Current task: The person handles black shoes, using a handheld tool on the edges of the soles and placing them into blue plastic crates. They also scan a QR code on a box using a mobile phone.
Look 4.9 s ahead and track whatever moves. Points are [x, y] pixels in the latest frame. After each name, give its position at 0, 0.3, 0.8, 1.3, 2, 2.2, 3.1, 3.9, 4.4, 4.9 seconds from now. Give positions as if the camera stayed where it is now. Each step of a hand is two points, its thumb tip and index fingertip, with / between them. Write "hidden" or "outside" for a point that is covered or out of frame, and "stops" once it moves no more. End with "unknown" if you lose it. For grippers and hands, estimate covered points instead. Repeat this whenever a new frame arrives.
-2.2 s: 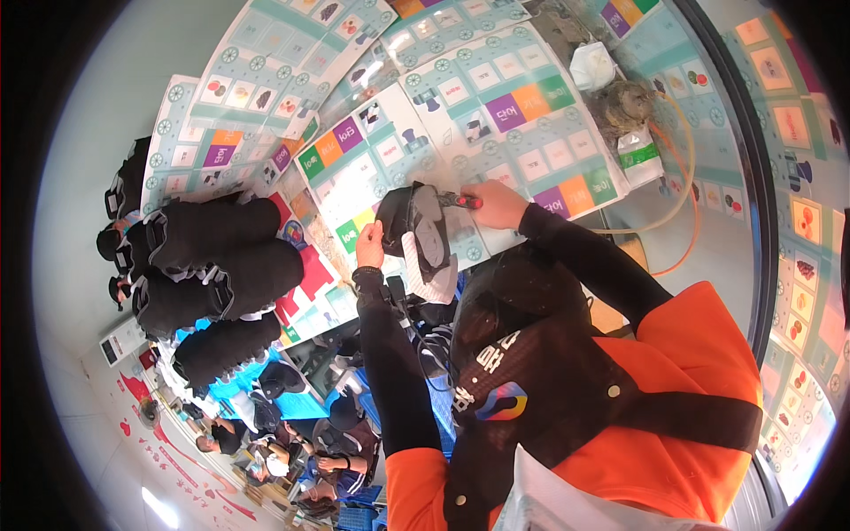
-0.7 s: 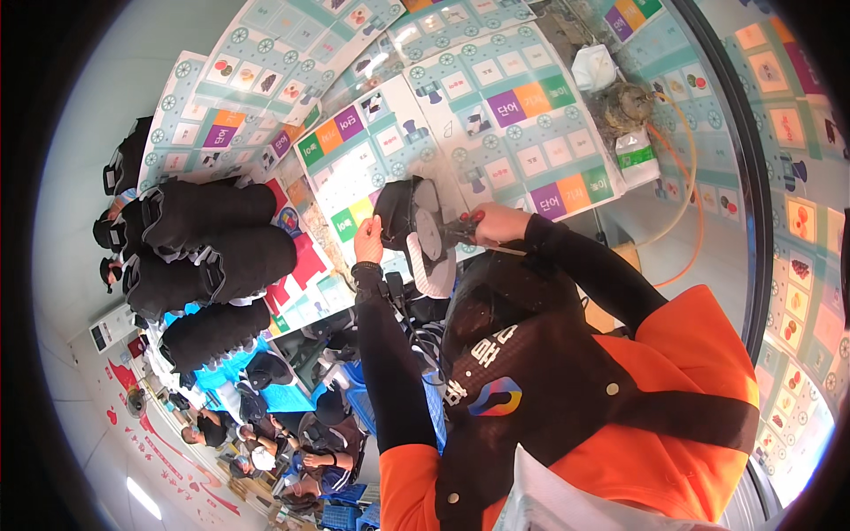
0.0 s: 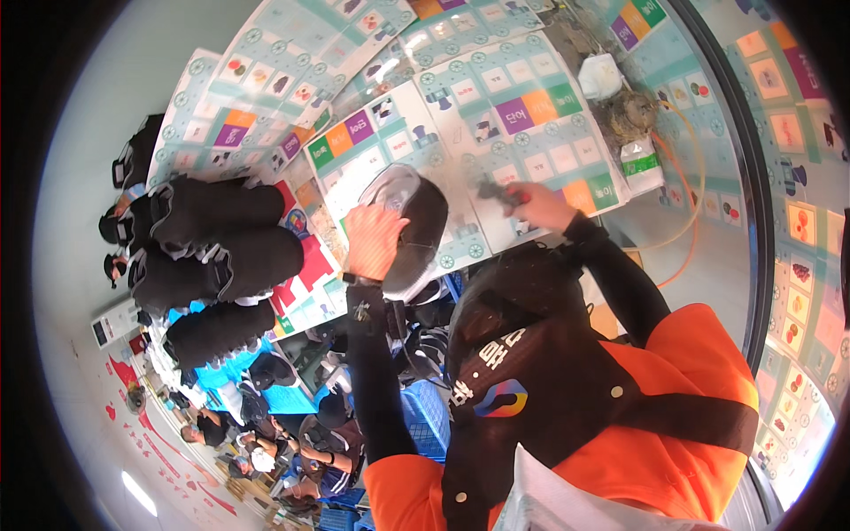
black shoe with gray sole: [405, 226] [421, 221] [361, 213] [403, 195] [380, 191] [382, 143] [410, 183] [417, 202] [406, 202] [422, 203]
red-handled steam gun: [502, 195] [516, 179] [497, 187] [482, 201] [486, 204] [496, 173] [488, 191] [483, 204] [533, 153] [541, 158]
left hand: [405, 220]/[398, 222] [412, 234]/[401, 222] [395, 192]/[395, 180] [436, 175]/[434, 165] [405, 167]/[407, 152] [411, 163]/[414, 142] [437, 201]/[427, 191] [441, 229]/[433, 221] [365, 231]/[360, 229] [373, 240]/[370, 227]
right hand: [511, 216]/[507, 206] [531, 200]/[525, 191] [514, 204]/[507, 198] [495, 206]/[491, 204] [501, 213]/[496, 207] [502, 192]/[499, 184] [501, 205]/[493, 192] [499, 220]/[501, 220] [538, 171]/[539, 155] [468, 176]/[471, 180]

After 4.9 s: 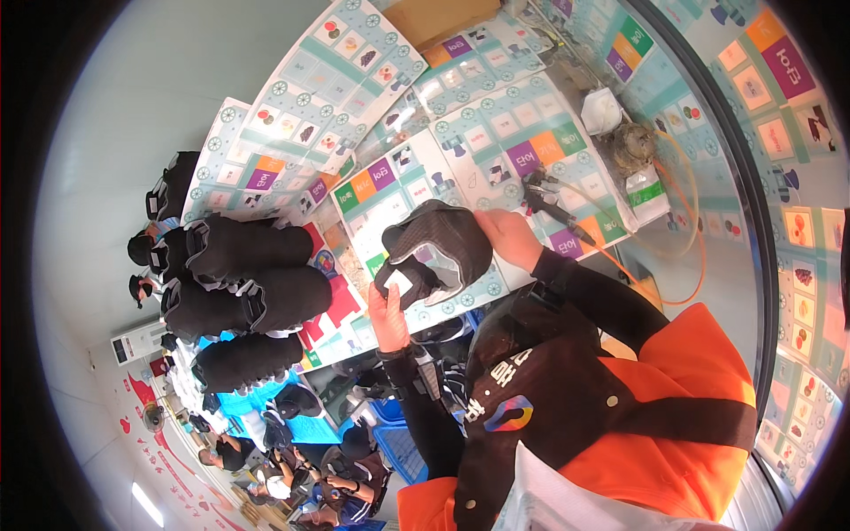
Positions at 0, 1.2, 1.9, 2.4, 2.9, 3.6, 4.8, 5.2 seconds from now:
black shoe with gray sole: [436, 250] [428, 248] [419, 243] [414, 232] [423, 234] [426, 234] [408, 328] [328, 440]
red-handled steam gun: [542, 199] [539, 176] [501, 244] [518, 222] [522, 218] [533, 211] [527, 186] [509, 199]
left hand: [393, 285]/[389, 272] [382, 259]/[384, 258] [387, 254]/[384, 252] [378, 261]/[376, 251] [386, 246]/[380, 235] [390, 244]/[382, 235] [392, 349]/[391, 345] [324, 447]/[322, 447]
right hand: [476, 223]/[479, 225] [540, 195]/[544, 183] [509, 253]/[509, 241] [526, 238]/[525, 229] [534, 234]/[531, 226] [545, 226]/[540, 216] [543, 198]/[533, 181] [510, 202]/[503, 195]

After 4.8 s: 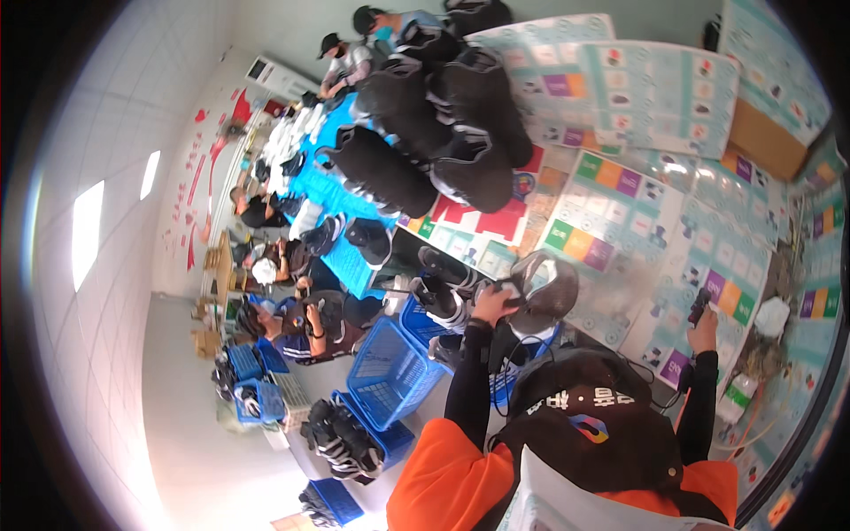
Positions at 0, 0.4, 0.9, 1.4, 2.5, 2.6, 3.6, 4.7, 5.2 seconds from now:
black shoe with gray sole: [539, 291] [378, 286] hidden hidden hidden hidden hidden hidden hidden
red-handled steam gun: [700, 307] [684, 300] [676, 296] [670, 301] hidden hidden hidden hidden hidden
black shoe with gray sole: hidden hidden hidden hidden [588, 229] [590, 228] [580, 243] [566, 332] [536, 335]
black shoe with gray trim: [473, 169] [473, 169] [473, 169] [486, 169] [450, 168] [447, 169] [483, 166] stops
left hand: [513, 290]/[513, 286] [369, 286]/[365, 284] [440, 275]/[439, 272] [486, 165]/[484, 157] [418, 206]/[400, 195] [423, 197]/[407, 186] [584, 286]/[566, 226] [545, 323]/[543, 303] [506, 332]/[506, 318]
right hand: [698, 325]/[705, 309] [683, 303]/[684, 293] [672, 319]/[674, 312] [666, 303]/[667, 294] [628, 212]/[611, 202] [629, 212]/[614, 204] [613, 230]/[605, 223] [609, 307]/[608, 288] [584, 301]/[581, 287]

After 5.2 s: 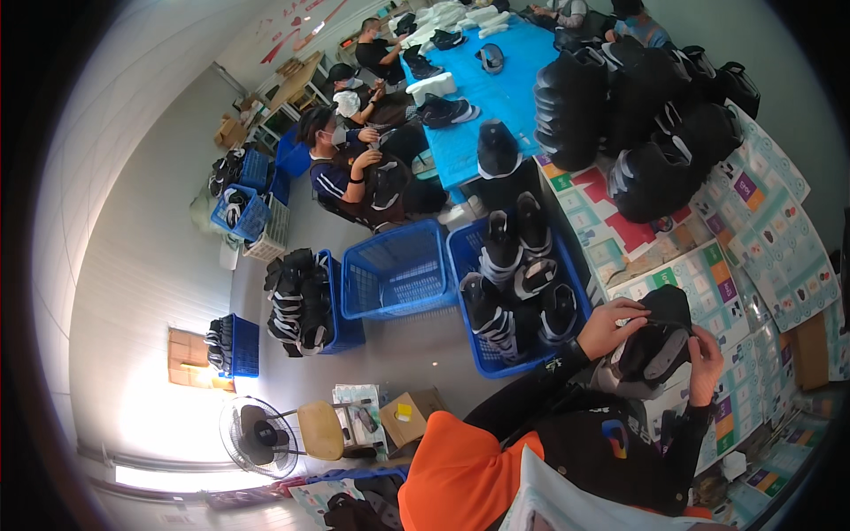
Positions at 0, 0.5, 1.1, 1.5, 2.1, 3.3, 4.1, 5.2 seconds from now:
black shoe with gray sole: [648, 342] [649, 334] [644, 326] [648, 295] [647, 296] [668, 295] [685, 308] [656, 339]
left hand: [642, 323]/[647, 312] [637, 309]/[634, 306] [629, 290]/[628, 299] [624, 266]/[619, 266] [625, 280]/[624, 275] [574, 441]/[612, 360] [643, 292]/[650, 296] [654, 306]/[652, 313]
right hand: [692, 343]/[696, 331] [693, 331]/[692, 328] [687, 308]/[684, 300] [693, 277]/[695, 250] [699, 271]/[701, 249] [709, 282]/[716, 266] [676, 334]/[682, 316] [687, 424]/[706, 421]

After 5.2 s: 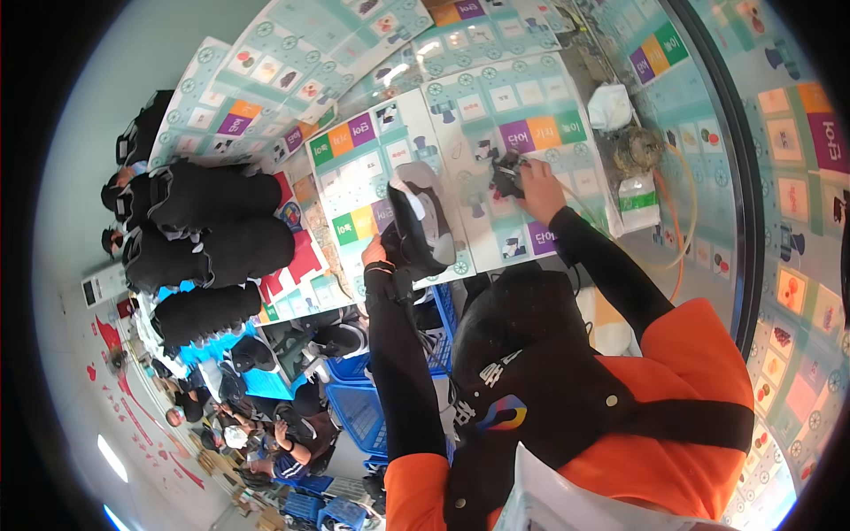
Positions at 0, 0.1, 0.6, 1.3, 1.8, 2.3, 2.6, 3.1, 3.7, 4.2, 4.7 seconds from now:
red-handled steam gun: [507, 175] [503, 176] [459, 217] [463, 225] [467, 229] [476, 215] [461, 231] [478, 235] [504, 194] [497, 185] [514, 189]
black shoe with gray sole: [418, 223] [414, 226] [403, 224] [416, 220] [421, 217] [421, 220] [414, 223] [428, 220] [445, 226] [410, 204] [438, 202]
left hand: [379, 232]/[388, 230] [371, 233]/[378, 231] [377, 228]/[375, 220] [390, 233]/[389, 224] [387, 230]/[385, 220] [391, 225]/[390, 220] [383, 233]/[379, 224] [392, 226]/[398, 219] [404, 222]/[387, 221] [373, 214]/[359, 206] [400, 206]/[386, 207]
right hand: [525, 199]/[528, 170] [514, 198]/[516, 175] [482, 225]/[476, 216] [484, 227]/[478, 222] [485, 233]/[478, 229] [492, 225]/[484, 219] [480, 241]/[470, 234] [496, 241]/[486, 234] [522, 209]/[509, 202] [513, 199]/[497, 189] [521, 203]/[507, 194]

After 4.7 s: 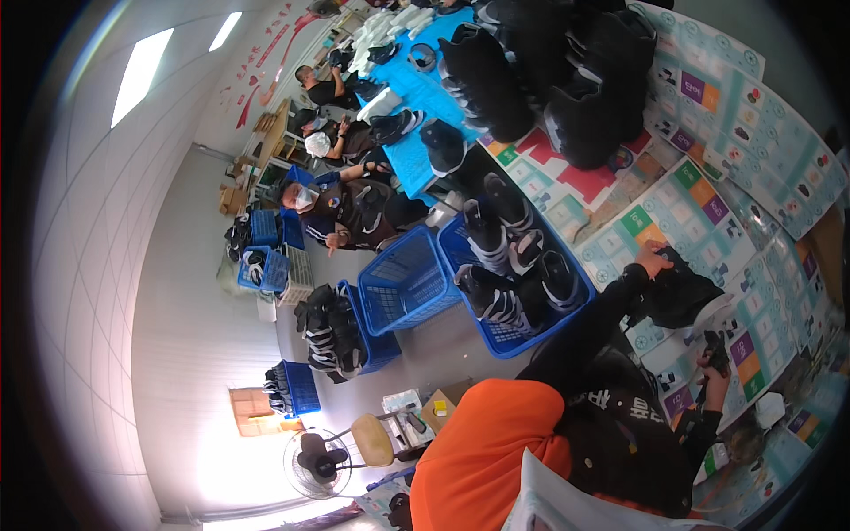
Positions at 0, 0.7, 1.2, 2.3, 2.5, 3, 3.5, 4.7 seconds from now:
red-handled steam gun: [716, 353] [684, 319] [683, 312] [694, 323] [692, 320] [679, 312] [675, 319] [660, 324]
black shoe with gray sole: [683, 291] [645, 271] [645, 267] [643, 272] stops
left hand: [671, 259]/[660, 244] [630, 248]/[633, 230] [631, 244]/[632, 227] [645, 231]/[645, 234] [646, 236]/[644, 239] [641, 239]/[636, 238] [638, 241]/[633, 241] [633, 240]/[639, 238]
right hand: [708, 364]/[710, 349] [682, 337]/[682, 328] [681, 331]/[679, 321] [692, 341]/[691, 332] [691, 335]/[690, 328] [683, 326]/[680, 321] [674, 336]/[674, 333] [651, 346]/[650, 342]

